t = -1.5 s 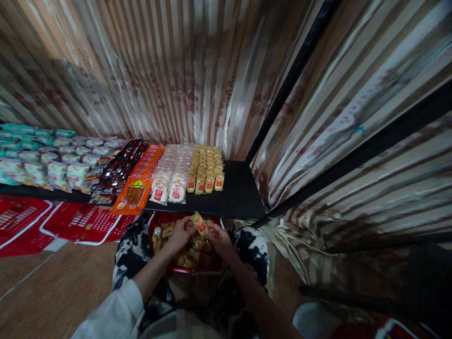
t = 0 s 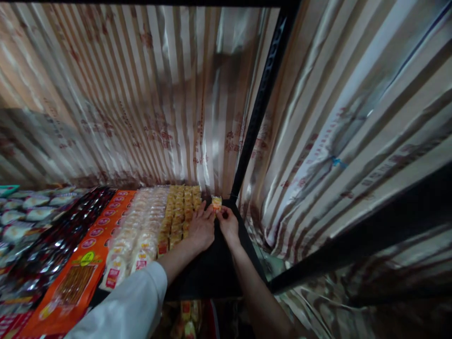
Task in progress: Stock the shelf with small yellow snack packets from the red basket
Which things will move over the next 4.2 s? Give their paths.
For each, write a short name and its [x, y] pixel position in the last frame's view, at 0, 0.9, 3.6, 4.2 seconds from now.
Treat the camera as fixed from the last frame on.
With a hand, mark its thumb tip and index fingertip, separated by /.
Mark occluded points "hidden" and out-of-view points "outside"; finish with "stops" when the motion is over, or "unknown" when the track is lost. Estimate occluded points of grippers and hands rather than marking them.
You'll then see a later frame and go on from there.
small yellow snack packet: [217, 204] hidden [202, 197] [202, 197]
small yellow snack packet: hidden hidden outside [199, 289]
left hand: [213, 224]/[217, 213] [211, 208]/[211, 201] outside/[172, 329] [189, 284]/[193, 270]
right hand: [218, 211]/[218, 209] [208, 198]/[209, 199] outside/[174, 334] [201, 295]/[199, 280]

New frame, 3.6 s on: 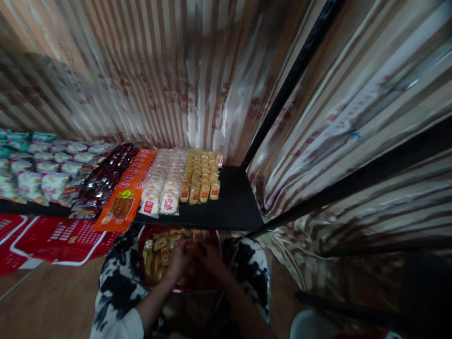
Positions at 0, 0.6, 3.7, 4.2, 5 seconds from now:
small yellow snack packet: [193, 248] [216, 218] [219, 161] stops
left hand: [189, 249]/[192, 243] [211, 213]/[214, 207] [230, 230]/[237, 215] [190, 253]/[195, 244] [195, 234]/[197, 233]
right hand: [198, 252]/[193, 246] [219, 221]/[216, 215] [229, 203]/[224, 198] [200, 244]/[197, 235] [198, 241]/[196, 231]

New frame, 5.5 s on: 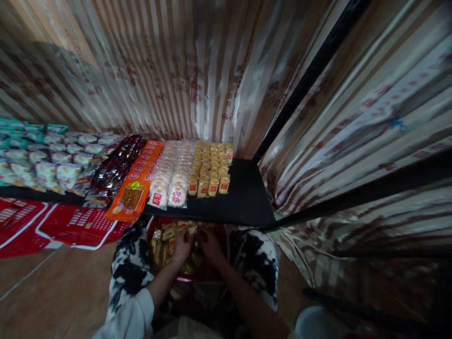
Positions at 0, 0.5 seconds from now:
small yellow snack packet: [193, 231] [205, 228]
left hand: [190, 235]/[191, 229] [201, 229]/[203, 223]
right hand: [199, 238]/[196, 231] [208, 235]/[208, 231]

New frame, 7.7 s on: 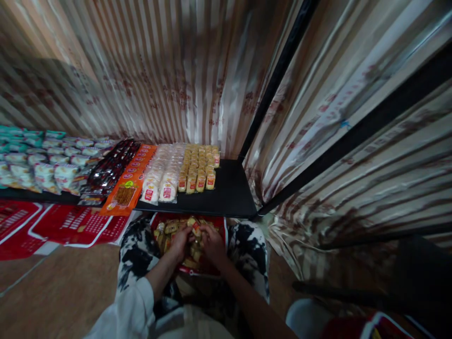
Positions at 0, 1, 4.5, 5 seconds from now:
small yellow snack packet: [196, 229] [212, 205] [217, 163] [217, 163]
right hand: [205, 234]/[198, 231] [217, 206]/[219, 199] [212, 225]/[208, 221] [204, 234]/[200, 230]

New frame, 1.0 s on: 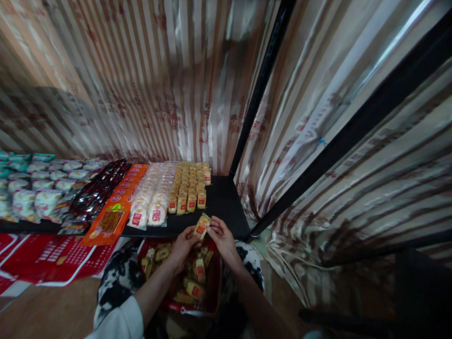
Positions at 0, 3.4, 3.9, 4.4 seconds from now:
small yellow snack packet: [202, 227] [207, 181] stops
left hand: [204, 235]/[201, 229] [199, 262]/[202, 254] [187, 263]/[187, 258] [188, 262]/[190, 256]
right hand: [207, 229]/[209, 220] [204, 249]/[199, 244] [196, 259]/[193, 255] [194, 255]/[191, 256]

